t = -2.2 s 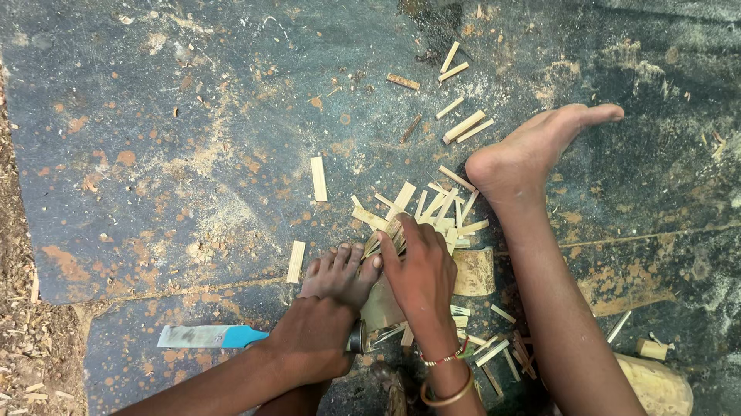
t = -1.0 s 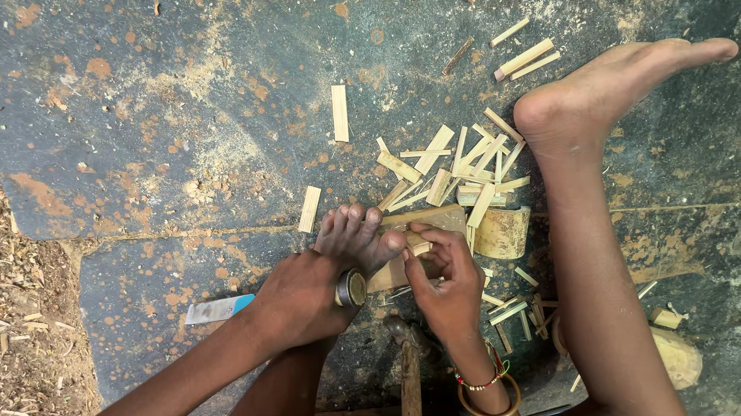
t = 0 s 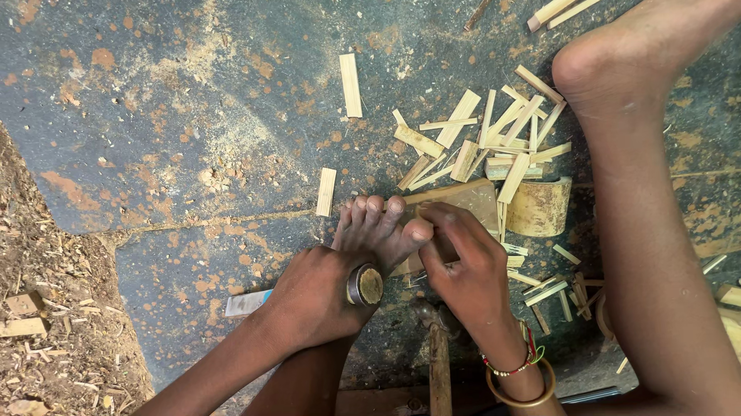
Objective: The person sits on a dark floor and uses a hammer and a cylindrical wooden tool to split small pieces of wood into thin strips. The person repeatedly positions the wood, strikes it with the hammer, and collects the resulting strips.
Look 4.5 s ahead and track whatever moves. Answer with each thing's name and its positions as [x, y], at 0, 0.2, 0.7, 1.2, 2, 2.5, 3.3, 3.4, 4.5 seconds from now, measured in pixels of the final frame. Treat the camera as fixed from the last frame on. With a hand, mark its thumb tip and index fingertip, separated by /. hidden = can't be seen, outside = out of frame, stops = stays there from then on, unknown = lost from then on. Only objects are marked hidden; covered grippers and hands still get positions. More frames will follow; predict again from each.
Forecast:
chisel with wooden handle and blue-wrapped blade: [301, 295] [302, 294] [301, 296] hidden outside outside outside outside outside
ball-peen hammer with wooden handle: [439, 358] [439, 358] [439, 358] [439, 358] [439, 358] [439, 358] [458, 340] [534, 359] outside
left hand: [366, 302]/[364, 282] [363, 300]/[367, 273] [374, 299]/[373, 258] unknown
right hand: [424, 235]/[426, 212] [428, 239]/[429, 212] [443, 255]/[448, 211] [526, 333]/[548, 316] [456, 260]/[469, 240] [458, 237]/[477, 209] outside outside [731, 307]/outside

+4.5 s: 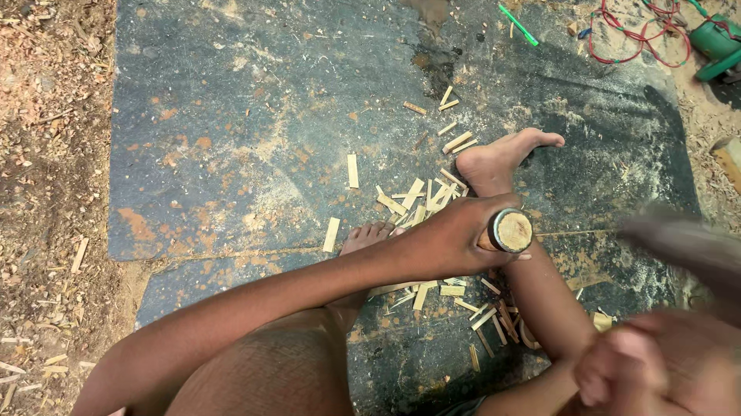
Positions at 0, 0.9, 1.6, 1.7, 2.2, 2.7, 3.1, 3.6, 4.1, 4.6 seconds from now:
chisel with wooden handle and blue-wrapped blade: [499, 233] [495, 239] [481, 235] [481, 243] [469, 234] [466, 228] [469, 218] [466, 200] [470, 204] [476, 205]
ball-peen hammer with wooden handle: [700, 272] outside [564, 290] [591, 309] [466, 348] outside stops
left hand: [517, 261]/[520, 228] [519, 271]/[510, 241] [503, 262]/[510, 235] [498, 261]/[501, 230] [492, 254]/[490, 226] [502, 247]/[482, 238] [502, 230]/[482, 224] [499, 206]/[481, 211] [503, 210]/[483, 210] [509, 214]/[489, 214]
right hand: [517, 202]/[553, 195] [556, 329]/[560, 317] [548, 330]/[555, 298] [550, 334]/[552, 306] [444, 374]/[462, 326] [437, 285]/[447, 263] [422, 266]/[444, 240] [427, 265]/[438, 261] [426, 266]/[429, 256] [422, 265]/[429, 246]

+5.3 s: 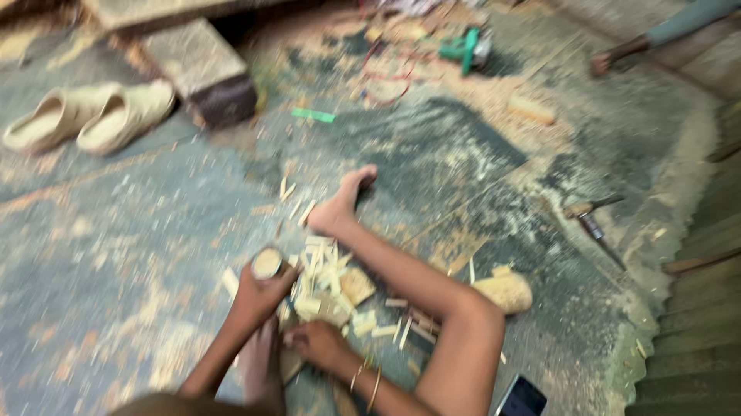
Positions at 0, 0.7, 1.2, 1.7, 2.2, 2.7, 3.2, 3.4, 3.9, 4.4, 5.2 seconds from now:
chisel with wooden handle and blue-wrapped blade: [270, 272] [275, 260] [271, 258] [240, 261] [228, 266] [257, 276] [263, 278] [265, 276] [283, 267] [284, 268] [250, 283]
left hand: [301, 269]/[288, 277] [297, 258]/[282, 259] [293, 255]/[282, 255] [271, 248]/[255, 253] [264, 254]/[251, 263] [294, 278]/[277, 281] [300, 281]/[281, 281] [300, 277]/[281, 277] [308, 277]/[305, 257] [305, 281]/[304, 254] [282, 273]/[268, 278]
right hand: [290, 352]/[286, 344] [296, 315]/[292, 308] [301, 317]/[296, 303] [313, 325]/[308, 314] [320, 329]/[319, 326] [310, 319]/[308, 302] [314, 315]/[309, 299] [316, 313]/[307, 293] [264, 188]/[273, 181] [233, 217]/[257, 213] [312, 317]/[307, 306]

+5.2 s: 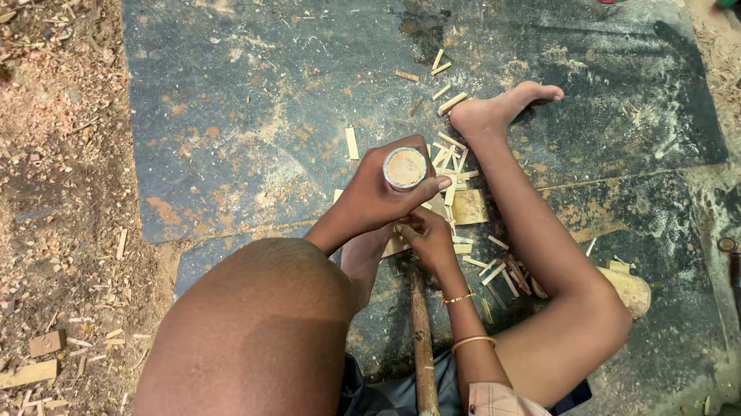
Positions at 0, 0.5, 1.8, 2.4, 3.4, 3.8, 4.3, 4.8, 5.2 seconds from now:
chisel with wooden handle and blue-wrapped blade: [404, 176] [402, 163] [426, 155] [457, 180] [429, 144] [428, 158] stops
left hand: [447, 183]/[424, 179] [444, 173]/[422, 170] [460, 170]/[446, 158] [475, 195]/[470, 172] [467, 163]/[460, 134] [472, 166]/[445, 154] [467, 173]/[441, 159] [473, 173]/[451, 164] [473, 173]/[452, 164]
right hand: [405, 227]/[404, 214] [406, 217]/[404, 210] [426, 217]/[427, 199] [439, 38]/[451, 36] [508, 168]/[509, 174] [409, 220]/[414, 207] [414, 221]/[419, 219] [407, 219]/[415, 220] [406, 220]/[415, 218]

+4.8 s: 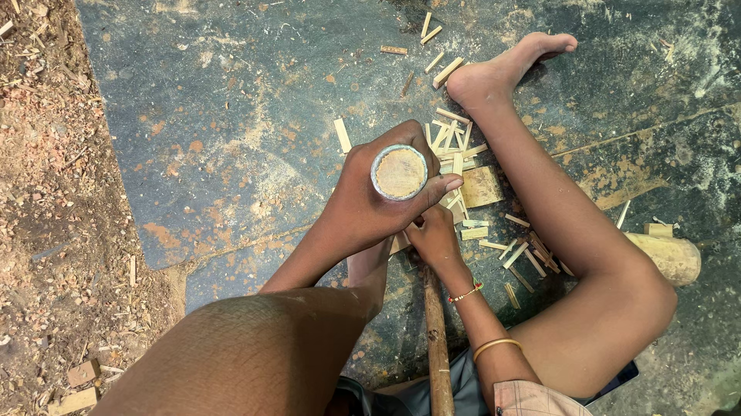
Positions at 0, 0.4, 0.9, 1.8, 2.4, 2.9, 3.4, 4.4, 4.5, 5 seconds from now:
chisel with wooden handle and blue-wrapped blade: [399, 178] [400, 179] [399, 180] [399, 174] [464, 188] [469, 187] [482, 194] [429, 196] [409, 203] [389, 222]
left hand: [456, 186]/[430, 177] [457, 186]/[431, 176] [459, 185]/[430, 180] [459, 184]/[428, 179] [504, 213]/[474, 187] [498, 214]/[488, 180] [489, 226]/[501, 191] [456, 210]/[458, 183] [448, 206]/[433, 192] [395, 237]/[403, 204]
right hand: [402, 216]/[412, 215] [401, 218]/[412, 214] [405, 215]/[415, 211] [403, 216]/[413, 208] [427, 225]/[434, 208] [426, 228]/[429, 219] [519, 186]/[515, 174] [469, 142]/[460, 142] [474, 161]/[468, 160] [409, 232]/[405, 212]

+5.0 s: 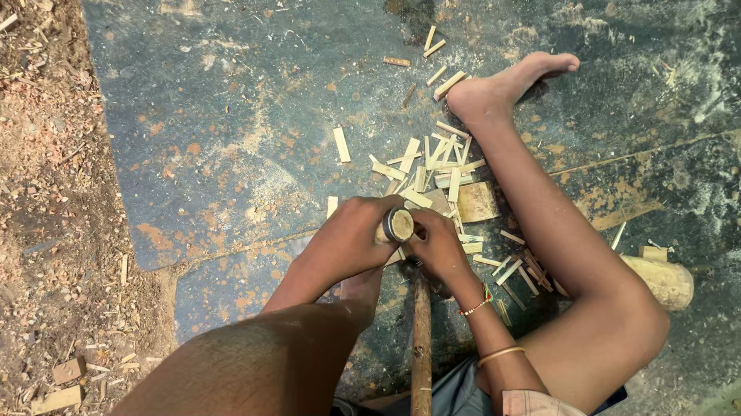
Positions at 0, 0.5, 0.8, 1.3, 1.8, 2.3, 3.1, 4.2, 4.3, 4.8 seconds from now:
chisel with wooden handle and blue-wrapped blade: [388, 229] [369, 256] [356, 270] [348, 281] [349, 278] [349, 274] [351, 269] [345, 275] stops
flat rectangular piece of pale wood: [417, 198] [417, 198] [417, 198] [417, 198] [417, 198] [417, 198] [417, 198] [408, 204] [413, 191] [413, 225]
narrow pale wood strip: hidden [417, 211] [435, 215] [409, 135] [398, 124] stops
thin pale wood sliver: hidden hidden [406, 208] [406, 208] [406, 213] [417, 95] hidden hidden hidden hidden
left hand: [393, 245]/[403, 211] [384, 268]/[380, 228] [386, 262]/[369, 216] [387, 258]/[364, 215] [386, 256]/[362, 217] [384, 254]/[363, 212] [381, 251]/[365, 219] [374, 256]/[359, 222] [376, 256]/[359, 225] [374, 256]/[369, 234]
right hand: [408, 236]/[405, 216] [417, 212]/[412, 207] [433, 216]/[430, 205] [438, 188]/[440, 173] [411, 227]/[415, 218] [444, 202]/[446, 192] [429, 212]/[431, 214] [408, 215]/[414, 201] [409, 202]/[418, 194] [415, 234]/[415, 218]

